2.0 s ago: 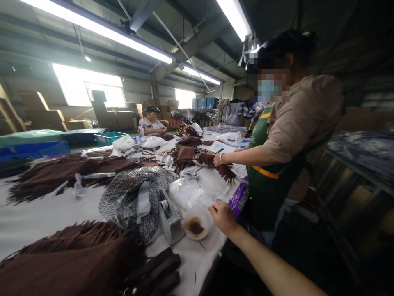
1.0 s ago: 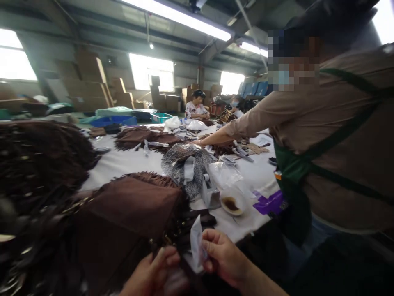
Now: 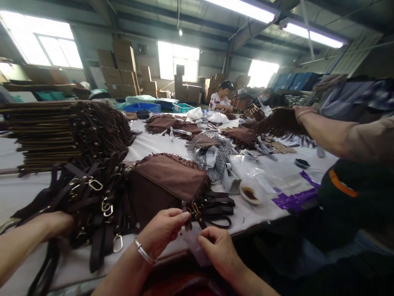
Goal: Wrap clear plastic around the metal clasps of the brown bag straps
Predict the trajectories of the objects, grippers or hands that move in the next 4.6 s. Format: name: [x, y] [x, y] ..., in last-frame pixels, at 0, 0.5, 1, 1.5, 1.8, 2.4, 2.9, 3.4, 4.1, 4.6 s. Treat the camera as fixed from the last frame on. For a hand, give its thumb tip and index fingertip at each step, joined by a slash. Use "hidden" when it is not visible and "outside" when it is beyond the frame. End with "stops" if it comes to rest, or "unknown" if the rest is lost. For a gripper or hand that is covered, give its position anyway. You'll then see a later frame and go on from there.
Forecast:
small clear plastic sleeve: [195, 243] [199, 247] [198, 247] [196, 242] [188, 250] [190, 246] [195, 247] [200, 238] [194, 230] [197, 239]
left hand: [190, 214]/[186, 223] [193, 216]/[186, 227] [193, 218]/[186, 228] [187, 219]/[189, 224] [185, 232]/[183, 237] [182, 210]/[183, 216] [191, 210]/[188, 215] [189, 213]/[187, 222] [191, 233]/[190, 225] [184, 227]/[186, 225]
right hand: [200, 237]/[198, 242] [202, 238]/[200, 244] [200, 236]/[198, 243] [194, 225]/[192, 234] [190, 231]/[190, 242] [192, 239]/[190, 244] [201, 241]/[200, 247] [204, 234]/[204, 240] [202, 228]/[195, 230] [201, 234]/[197, 229]

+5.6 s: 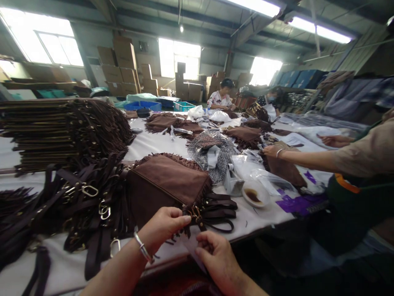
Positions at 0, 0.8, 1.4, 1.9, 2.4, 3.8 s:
small clear plastic sleeve: [195, 249] [189, 250] [185, 254] [186, 251] [178, 241] [176, 212]
left hand: [192, 217]/[183, 227] [188, 218]/[182, 230] [182, 237]/[182, 244] [182, 234]/[177, 242] [178, 220]/[178, 231] [183, 209]/[181, 218]
right hand: [199, 251]/[194, 243] [189, 244]/[190, 240] [182, 245]/[184, 239] [184, 242]/[186, 236] [184, 227]/[185, 233] [181, 214]/[183, 214]

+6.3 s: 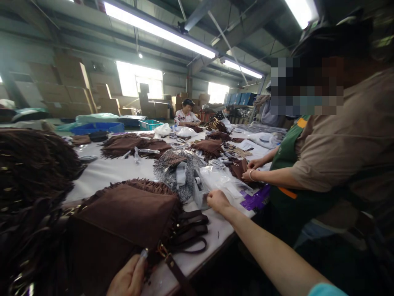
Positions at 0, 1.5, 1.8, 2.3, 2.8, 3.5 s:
small clear plastic sleeve: [144, 255] [146, 267] [146, 277] [144, 282] [148, 288] [141, 282]
brown fringed bag: [120, 224] [118, 234] [125, 232] [124, 233] stops
left hand: [149, 256]/[147, 272] [145, 264]/[147, 282] [144, 273]/[145, 286] [143, 277]/[145, 291] [143, 283]/outside [143, 261]/[153, 264]
right hand: [211, 200]/[208, 202] [151, 264]/[148, 272] [152, 271]/[148, 280] [151, 277]/[146, 288] [155, 275]/[151, 288] [141, 278]/[135, 285]

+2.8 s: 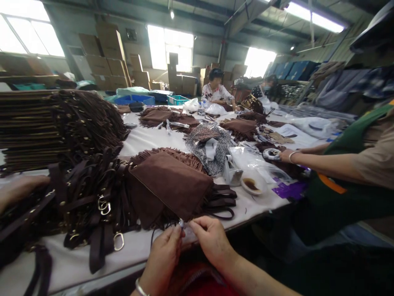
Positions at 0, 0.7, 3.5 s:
small clear plastic sleeve: [185, 230] [180, 224] [143, 198]
brown fringed bag: [170, 186] [169, 186] [155, 170]
left hand: [182, 225]/[183, 239] [181, 210]/[187, 215] [171, 205]/[175, 198]
right hand: [191, 223]/[187, 231] [180, 222]/[175, 224] [202, 183]/[198, 179]

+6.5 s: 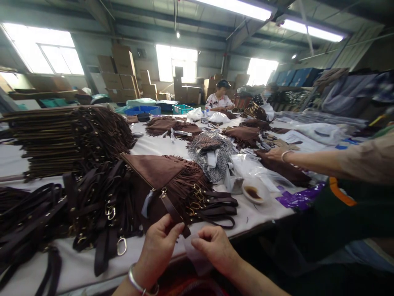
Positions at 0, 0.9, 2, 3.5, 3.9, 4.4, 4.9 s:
small clear plastic sleeve: [197, 253] [192, 257] [183, 234] [164, 233] [165, 229] [174, 231] [171, 229]
brown wrist strap with gold clasp: [174, 214] [176, 220] [183, 236] [166, 241] [168, 245] [176, 244] [174, 240]
left hand: [184, 223]/[186, 217] [188, 234]/[189, 231] [172, 208]/[174, 205] [162, 219]/[167, 220] [163, 223]/[171, 228] [167, 204]/[174, 205] [167, 208]/[173, 211]
right hand: [193, 241]/[194, 248] [188, 244]/[188, 248] [172, 211]/[171, 219] [158, 212]/[155, 208] [165, 199]/[160, 194] [175, 246]/[178, 257] [166, 220]/[170, 228]

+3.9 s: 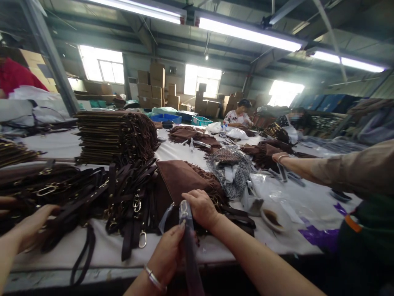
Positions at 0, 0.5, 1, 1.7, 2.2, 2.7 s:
small clear plastic sleeve: [187, 230] [194, 235] [192, 232] [181, 222] [180, 225] [180, 217]
brown wrist strap with gold clasp: [190, 247] [196, 248] [194, 243] [180, 250] [179, 238] [173, 250]
left hand: [187, 223]/[192, 231] [190, 208]/[195, 210] [190, 211]/[194, 215] [188, 218]/[187, 223] [186, 239]/[184, 248] [182, 211]/[185, 223]
right hand: [189, 202]/[184, 197] [197, 248]/[197, 262] [189, 222]/[190, 232] [180, 206]/[184, 217] [179, 201]/[182, 209] [181, 201]/[181, 208]

